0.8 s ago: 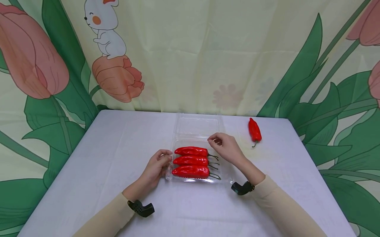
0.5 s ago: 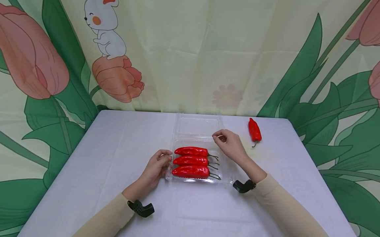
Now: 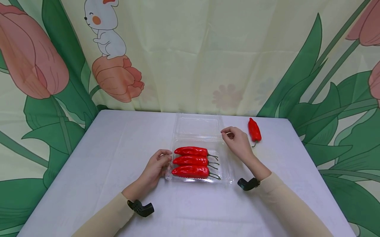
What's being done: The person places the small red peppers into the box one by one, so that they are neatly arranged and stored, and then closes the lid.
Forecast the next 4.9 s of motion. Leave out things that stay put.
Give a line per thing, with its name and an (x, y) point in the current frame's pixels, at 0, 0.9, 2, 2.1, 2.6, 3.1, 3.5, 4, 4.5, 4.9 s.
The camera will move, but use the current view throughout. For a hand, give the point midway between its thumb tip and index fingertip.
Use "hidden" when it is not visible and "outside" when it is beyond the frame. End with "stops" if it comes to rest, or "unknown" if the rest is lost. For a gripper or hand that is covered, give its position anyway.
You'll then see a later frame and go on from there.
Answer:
small red pepper: (255, 130) (255, 130) (255, 130) (254, 130) (251, 129) (248, 129) (243, 127) (233, 125) (223, 129) (216, 134)
right hand: (225, 134) (253, 131) (261, 133) (261, 133) (260, 133) (257, 132) (252, 130) (243, 129) (233, 132) (227, 136)

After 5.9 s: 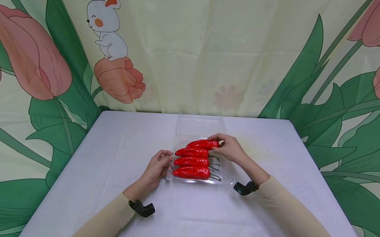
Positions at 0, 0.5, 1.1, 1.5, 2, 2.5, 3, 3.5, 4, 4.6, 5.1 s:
small red pepper: (202, 145) (194, 144) (195, 144) (195, 144) (195, 144) (195, 144) (195, 144) (195, 144) (195, 144) (196, 138) (196, 135)
clear plastic box with hinged lid: (201, 159) (201, 159) (201, 159) (201, 159) (201, 159) (201, 159) (201, 159) (200, 158) (200, 157) (201, 150) (202, 147)
left hand: (174, 157) (174, 157) (174, 157) (174, 157) (173, 155) (170, 142) (175, 133) (177, 133) (177, 131) (177, 126) (174, 129)
right hand: (212, 146) (206, 145) (207, 143) (209, 142) (215, 138) (230, 131) (229, 133) (227, 134) (227, 131) (229, 125) (229, 130)

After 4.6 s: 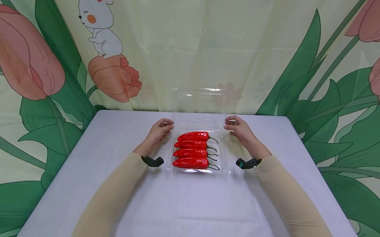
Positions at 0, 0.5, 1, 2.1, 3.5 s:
left hand: (175, 124) (172, 127) (173, 130) (171, 159) (176, 166)
right hand: (227, 123) (227, 128) (230, 134) (231, 152) (230, 166)

